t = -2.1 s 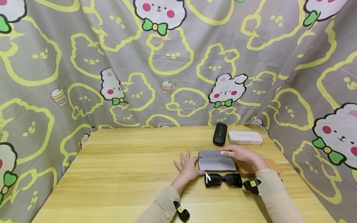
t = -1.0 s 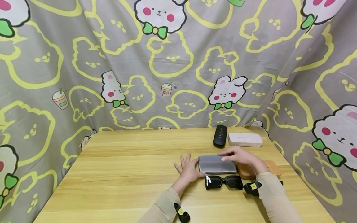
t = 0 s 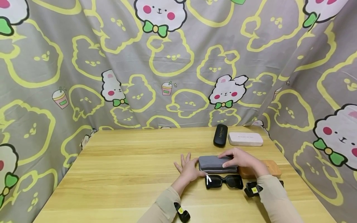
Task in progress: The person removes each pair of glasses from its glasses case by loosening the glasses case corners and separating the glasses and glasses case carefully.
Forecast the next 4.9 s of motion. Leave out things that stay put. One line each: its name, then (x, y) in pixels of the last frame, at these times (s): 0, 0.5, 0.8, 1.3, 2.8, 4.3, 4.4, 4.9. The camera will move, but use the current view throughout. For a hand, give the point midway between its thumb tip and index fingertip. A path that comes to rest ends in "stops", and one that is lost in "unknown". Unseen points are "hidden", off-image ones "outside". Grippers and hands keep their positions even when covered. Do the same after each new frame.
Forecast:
grey glasses case: (218, 164) (218, 165) (218, 165) (219, 165) (224, 160) stops
left hand: (204, 168) (204, 168) (204, 168) (204, 168) (201, 165) (221, 135) (223, 133) (235, 124)
right hand: (221, 163) (221, 165) (221, 166) (222, 167) (233, 158) (256, 135) stops

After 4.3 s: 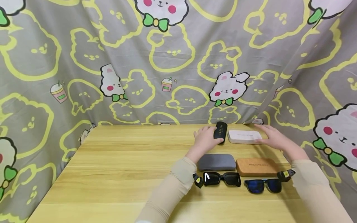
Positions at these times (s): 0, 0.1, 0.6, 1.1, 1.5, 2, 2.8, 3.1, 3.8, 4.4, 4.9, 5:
white glasses case: (245, 136) (245, 136) (245, 136) (245, 136) (244, 136) (244, 136) (244, 136) (245, 135) (244, 132) (241, 129) (235, 128) (234, 128)
left hand: (221, 133) (223, 130) (235, 122) (236, 124) (238, 129) (239, 134) (238, 136) (238, 136) (236, 132) (234, 129) (228, 128) (227, 128)
right hand: (256, 133) (256, 133) (255, 134) (255, 133) (253, 135) (251, 136) (254, 137) (254, 136) (252, 133) (251, 130) (245, 128) (244, 129)

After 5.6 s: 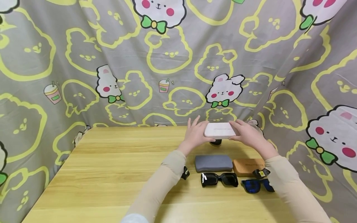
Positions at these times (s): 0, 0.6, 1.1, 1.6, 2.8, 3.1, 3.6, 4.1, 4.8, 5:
white glasses case: (220, 130) (209, 136) (200, 140) (193, 143) (180, 152) (178, 153) (175, 155) (175, 159) (177, 162) (177, 163)
left hand: (214, 131) (202, 137) (192, 142) (186, 145) (173, 153) (171, 155) (168, 158) (167, 161) (167, 165) (167, 165)
right hand: (231, 130) (219, 136) (210, 141) (203, 144) (190, 152) (188, 154) (184, 157) (183, 160) (183, 163) (184, 164)

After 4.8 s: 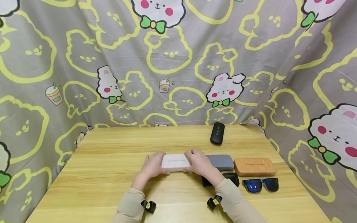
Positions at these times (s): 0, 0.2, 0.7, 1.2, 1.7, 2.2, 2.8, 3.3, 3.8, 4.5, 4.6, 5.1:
left hand: (168, 165) (168, 165) (169, 165) (165, 160) (164, 158) (167, 162) stops
right hand: (184, 163) (184, 164) (184, 163) (182, 159) (177, 158) (176, 163) (177, 165) (177, 165) (177, 166) (177, 163) stops

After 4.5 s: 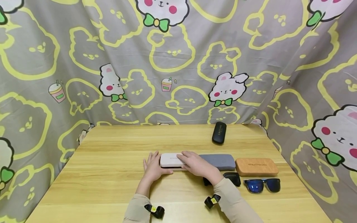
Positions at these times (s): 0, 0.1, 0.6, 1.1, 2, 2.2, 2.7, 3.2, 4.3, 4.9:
right hand: (179, 162) (179, 162) (179, 161) (179, 160) (180, 156) (180, 154) (180, 152) (180, 152) (177, 159) (178, 162)

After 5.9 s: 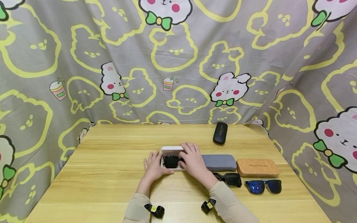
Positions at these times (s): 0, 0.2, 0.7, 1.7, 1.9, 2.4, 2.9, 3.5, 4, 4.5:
black rounded sunglasses: (178, 162) (179, 161) (179, 159) (181, 157) (181, 157) (182, 160) (182, 165) (182, 171) (182, 175) (181, 179)
right hand: (180, 162) (181, 162) (181, 160) (183, 158) (183, 157) (184, 160) (184, 164) (184, 171) (184, 174) (184, 177)

